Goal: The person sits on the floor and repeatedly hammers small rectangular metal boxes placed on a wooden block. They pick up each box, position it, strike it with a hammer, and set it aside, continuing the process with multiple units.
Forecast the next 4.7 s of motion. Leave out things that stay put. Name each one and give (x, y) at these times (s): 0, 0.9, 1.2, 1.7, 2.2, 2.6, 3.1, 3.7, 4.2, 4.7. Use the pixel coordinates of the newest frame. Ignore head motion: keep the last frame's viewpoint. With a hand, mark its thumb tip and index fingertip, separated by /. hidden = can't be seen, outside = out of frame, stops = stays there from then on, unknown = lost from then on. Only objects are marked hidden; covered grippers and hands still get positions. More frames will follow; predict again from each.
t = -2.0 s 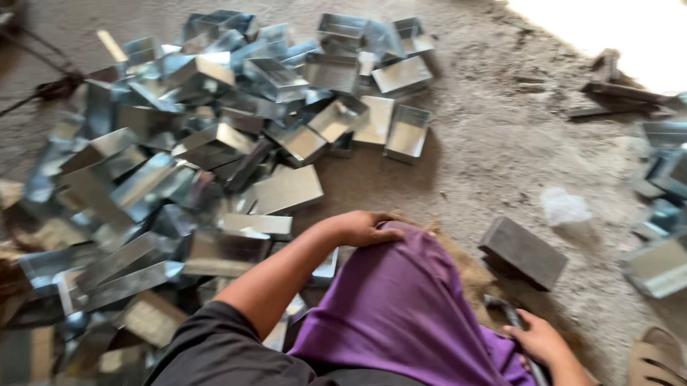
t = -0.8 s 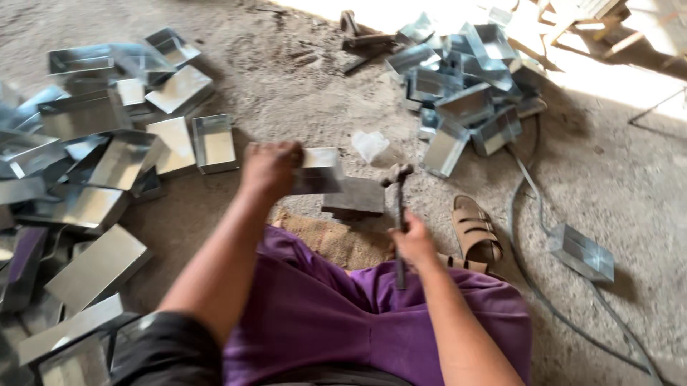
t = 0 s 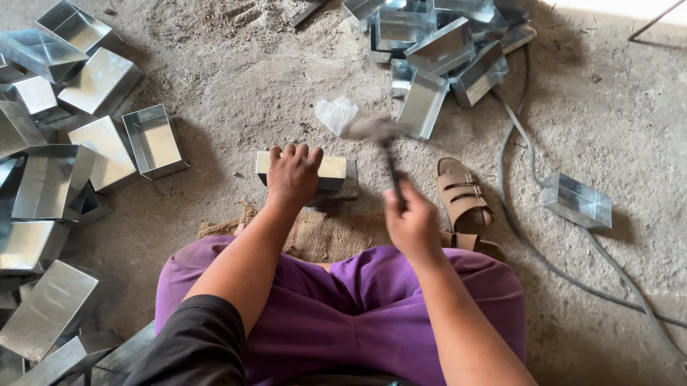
ball-peen hammer: (389, 155) (374, 112) (416, 144) (374, 170) (384, 174) (397, 169) (384, 176) (370, 168) (386, 167) (451, 156)
rectangular sheet-metal box: (306, 172) (340, 171) (337, 170) (307, 168) (307, 171) (314, 172) (315, 172) (293, 187) (310, 146) (318, 153)
left hand: (305, 164)/(313, 153) (321, 165)/(320, 153) (319, 162)/(322, 152) (308, 163)/(321, 157) (315, 159)/(319, 156) (328, 194)/(307, 142) (319, 207)/(305, 145) (298, 178)/(275, 159) (312, 186)/(269, 124) (330, 189)/(291, 131)
right hand: (390, 190)/(392, 175) (383, 173)/(383, 163) (401, 179)/(402, 171) (385, 199)/(390, 183) (388, 197)/(395, 178) (397, 203)/(405, 185) (392, 210)/(398, 193) (378, 202)/(383, 186) (389, 201)/(395, 188) (418, 205)/(426, 185)

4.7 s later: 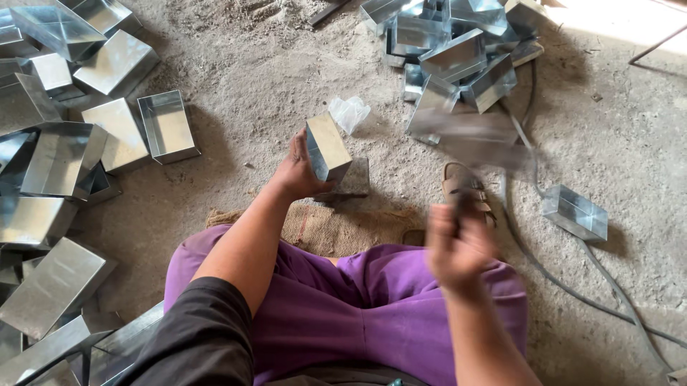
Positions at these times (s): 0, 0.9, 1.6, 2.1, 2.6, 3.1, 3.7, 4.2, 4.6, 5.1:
ball-peen hammer: (468, 161) (379, 173) (370, 171) (408, 181) (402, 179) (424, 160) (379, 174) (582, 134) (355, 142) (424, 155)
rectangular sheet-metal box: (326, 149) (326, 147) (317, 166) (314, 165) (315, 184) (313, 168) (319, 167) (352, 168) (345, 169) (315, 163)
left hand: (334, 187)/(299, 126) (328, 185)/(302, 122) (324, 203)/(309, 135) (335, 174)/(307, 138) (301, 168)/(302, 158) (314, 164)/(323, 157) (317, 163)/(326, 155) (330, 158)/(328, 145) (324, 161)/(324, 147) (316, 160)/(327, 149)
right hand: (432, 207)/(441, 188) (389, 206)/(393, 190) (378, 197)/(384, 182) (396, 194)/(395, 200) (392, 198)/(391, 201) (415, 200)/(420, 187) (387, 205)/(391, 198) (485, 201)/(497, 173) (368, 179)/(372, 160) (416, 195)/(420, 185)

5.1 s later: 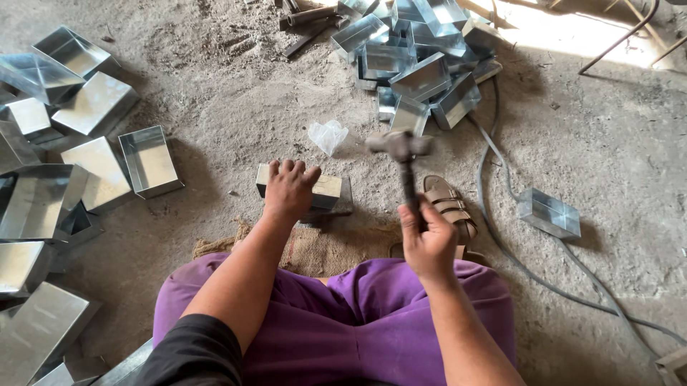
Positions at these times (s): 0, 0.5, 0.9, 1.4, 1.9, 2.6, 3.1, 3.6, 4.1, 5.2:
ball-peen hammer: (406, 172) (395, 182) (363, 201) (446, 188) (359, 193) (387, 219) (390, 217) (387, 212) (351, 218) (359, 208)
rectangular sheet-metal box: (304, 187) (307, 187) (304, 192) (293, 209) (289, 204) (297, 198) (320, 201) (319, 199) (308, 218) hidden
left hand: (304, 183)/(314, 172) (318, 208)/(297, 162) (307, 222)/(298, 163) (295, 200)/(267, 180) (296, 205)/(270, 171) (315, 193)/(288, 166) (330, 220)/(298, 171) (321, 232)/(303, 171) (291, 242)/(295, 183) (103, 348)/(76, 340)
right hand: (402, 209)/(405, 199) (395, 216)/(400, 202) (369, 225)/(377, 209) (416, 221)/(416, 210) (370, 218)/(373, 211) (382, 225)/(383, 228) (382, 222)/(383, 225) (377, 222)/(378, 226) (350, 234)/(352, 235) (352, 225)/(360, 213)

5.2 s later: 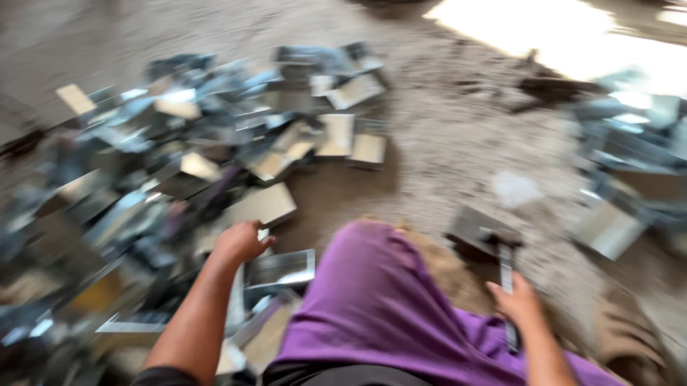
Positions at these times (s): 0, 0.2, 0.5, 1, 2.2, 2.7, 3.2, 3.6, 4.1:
ball-peen hammer: (506, 273) (511, 256) (515, 252) (516, 268) outside outside (651, 302) (613, 267) (578, 262)
rectangular sheet-metal box: (266, 330) (266, 330) (278, 309) (275, 307) (231, 228) (289, 232) (522, 233) (505, 230) (512, 230)
left hand: (274, 242)/(262, 226) (260, 248)/(249, 241) (279, 301)/(268, 290) (267, 279)/(272, 279) (262, 219)/(263, 203) (281, 224)/(281, 211) (499, 200)/(496, 203) (485, 227)/(491, 223) (493, 224)/(497, 223)
right hand: (489, 283)/(502, 279) (498, 280)/(516, 272) (500, 275)/(510, 272) (503, 272)/(509, 277) outside outside (638, 298)/(626, 295) (604, 296)/(606, 288) (573, 279)/(580, 271)

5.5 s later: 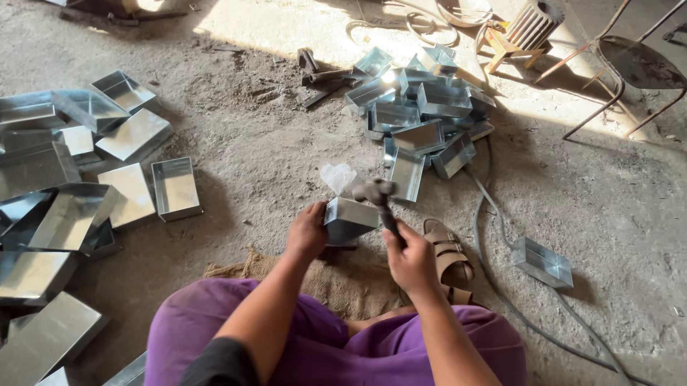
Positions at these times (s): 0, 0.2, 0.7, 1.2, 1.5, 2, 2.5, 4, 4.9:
ball-peen hammer: (385, 211) (421, 206) (371, 214) (402, 211) (359, 239) (447, 214) (358, 221) (411, 191) (542, 206)
rectangular sheet-metal box: (350, 221) (310, 226) (306, 222) (310, 232) (309, 225) (293, 243) (292, 243) (309, 224) (353, 226)
left hand: (324, 218)/(326, 203) (314, 222)/(320, 212) (310, 219)/(315, 213) (322, 258)/(308, 205) (318, 255)/(307, 200) (306, 230)/(278, 215) (308, 233)/(279, 212) (310, 223)/(315, 212) (329, 223)/(325, 207)
right hand: (382, 229)/(382, 228) (417, 233)/(412, 228) (373, 229)/(374, 224) (398, 234)/(398, 228) (365, 247)/(369, 243) (423, 235)/(418, 220) (371, 237)/(371, 233) (411, 218)/(408, 216) (480, 231)/(485, 204)

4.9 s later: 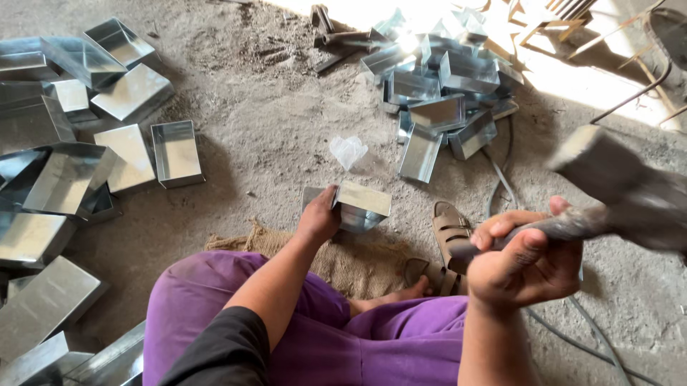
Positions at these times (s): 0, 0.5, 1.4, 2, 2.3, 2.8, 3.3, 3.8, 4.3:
ball-peen hammer: (585, 214) (409, 191) (386, 203) (394, 215) (400, 200) (366, 203) (385, 198) (496, 233) (393, 199)
rectangular sheet-metal box: (361, 207) (358, 206) (319, 202) (324, 206) (322, 206) (295, 214) (311, 210) (331, 186) (332, 183)
left hand: (337, 202)/(334, 185) (333, 196)/(338, 183) (323, 193)/(330, 185) (329, 239)/(320, 176) (330, 230)/(313, 175) (306, 205)/(278, 191) (320, 215)/(292, 167) (337, 222)/(310, 166) (337, 217)/(309, 163)
right hand: (509, 234)/(518, 204) (403, 215)/(404, 212) (389, 217)/(392, 218) (390, 227)/(393, 225) (401, 221)/(403, 220) (376, 218)/(378, 223) (387, 216)/(388, 226) (419, 230)/(421, 215) (394, 225)/(394, 216)

